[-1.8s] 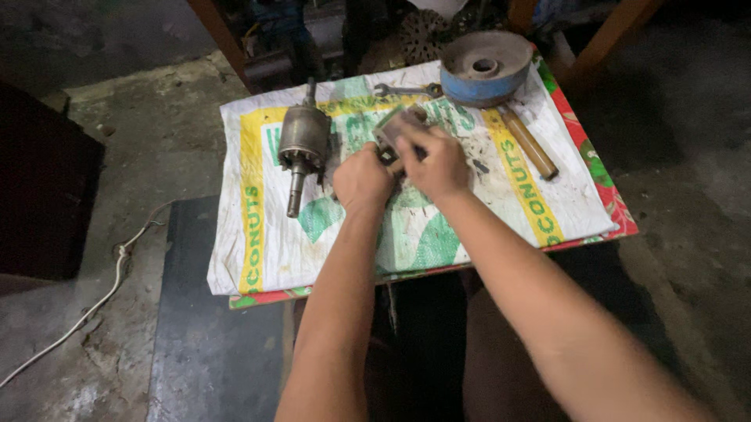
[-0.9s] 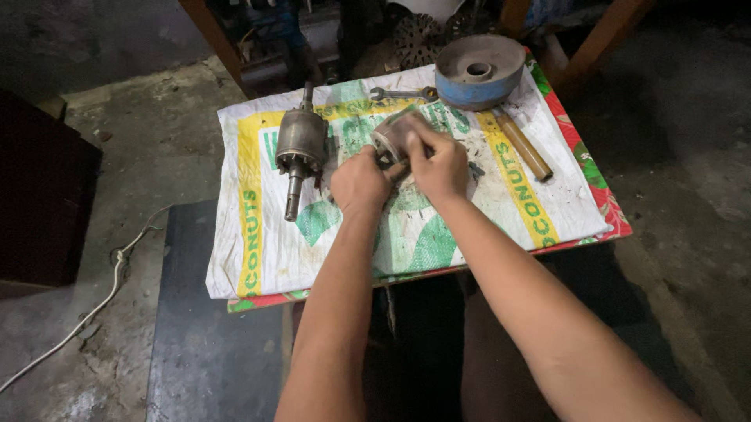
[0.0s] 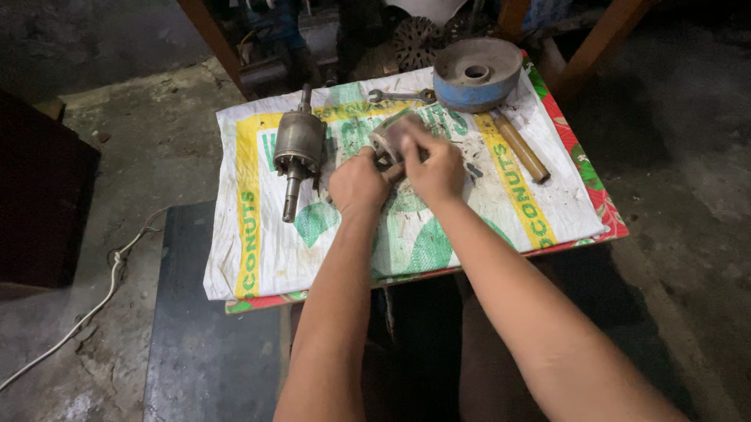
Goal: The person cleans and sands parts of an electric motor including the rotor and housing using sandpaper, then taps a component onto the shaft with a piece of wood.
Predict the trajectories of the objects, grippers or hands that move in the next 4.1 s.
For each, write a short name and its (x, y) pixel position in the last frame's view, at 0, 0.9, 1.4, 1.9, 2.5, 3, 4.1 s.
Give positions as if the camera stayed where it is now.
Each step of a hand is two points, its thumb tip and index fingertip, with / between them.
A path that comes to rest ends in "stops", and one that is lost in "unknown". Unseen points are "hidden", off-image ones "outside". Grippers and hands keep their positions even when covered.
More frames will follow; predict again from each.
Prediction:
brown sandpaper strip: (406, 129) (391, 136) (389, 139) (392, 136) (399, 127) (455, 109) (450, 134)
left hand: (401, 167)/(371, 165) (391, 167)/(366, 153) (394, 168)/(367, 150) (397, 168)/(372, 153) (399, 161)/(367, 154) (400, 156)/(367, 157) (391, 147)/(368, 147)
right hand: (400, 145)/(398, 124) (397, 150)/(394, 129) (395, 151)/(393, 133) (400, 146)/(398, 129) (403, 140)/(400, 117) (450, 123)/(450, 88) (459, 150)/(449, 135)

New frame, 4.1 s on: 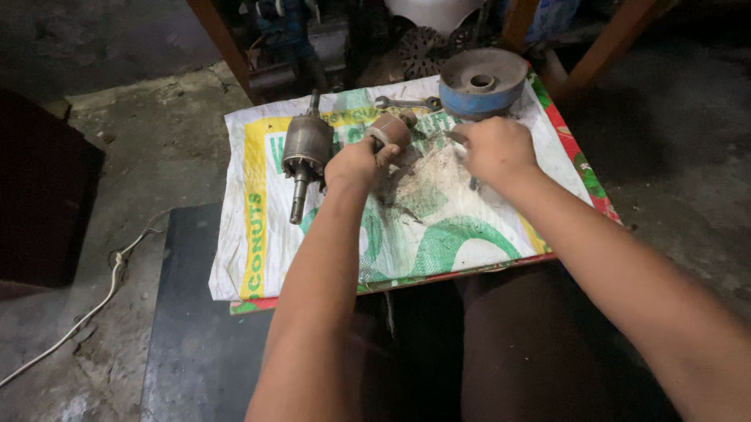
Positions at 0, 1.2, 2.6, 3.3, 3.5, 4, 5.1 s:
small rusty motor rotor with shaft: (388, 134) (390, 134) (390, 145) (396, 145) (398, 148) (393, 147) (390, 153)
brown sandpaper strip: (456, 137) hidden (398, 136) (402, 138) (405, 144) (399, 140) (390, 143)
left hand: (397, 149)/(375, 149) (397, 147)/(375, 148) (400, 163)/(375, 157) (398, 166)/(376, 154) (394, 170)/(377, 155) (394, 167)/(375, 158) (396, 172)/(375, 169)
right hand: (465, 153)/(456, 138) (354, 273)/(359, 274) (401, 141)/(400, 105) (390, 158)/(394, 114) (394, 163)/(397, 119) (392, 161)/(388, 121) (392, 165)/(384, 125)

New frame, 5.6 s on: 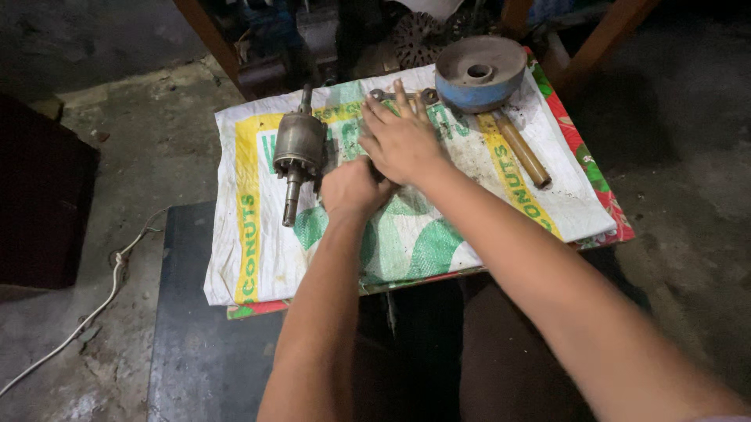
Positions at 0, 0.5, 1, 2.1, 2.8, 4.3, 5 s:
small rusty motor rotor with shaft: (385, 157) (385, 158) (385, 160) (393, 142) (369, 130) (368, 132) (374, 136)
brown sandpaper strip: hidden hidden hidden (436, 106) (420, 155) (413, 146) (400, 169)
left hand: (396, 180)/(368, 174) (391, 185)/(366, 181) (386, 177)/(369, 173) (402, 165)/(364, 164) (365, 145)/(351, 162) (355, 143)/(345, 163) (363, 147)/(348, 160)
right hand: (360, 139)/(363, 104) (355, 147)/(370, 110) (384, 180)/(383, 129) (437, 122)/(437, 95) (391, 165)/(403, 152) (445, 152)/(431, 145) (406, 156)/(405, 143)

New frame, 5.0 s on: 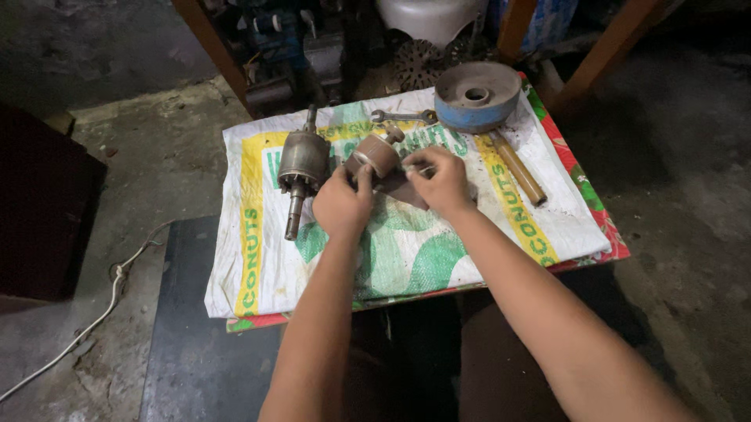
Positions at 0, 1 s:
left hand: (366, 166)/(351, 178) (377, 180)/(364, 174)
right hand: (407, 175)/(406, 163) (393, 194)/(415, 154)

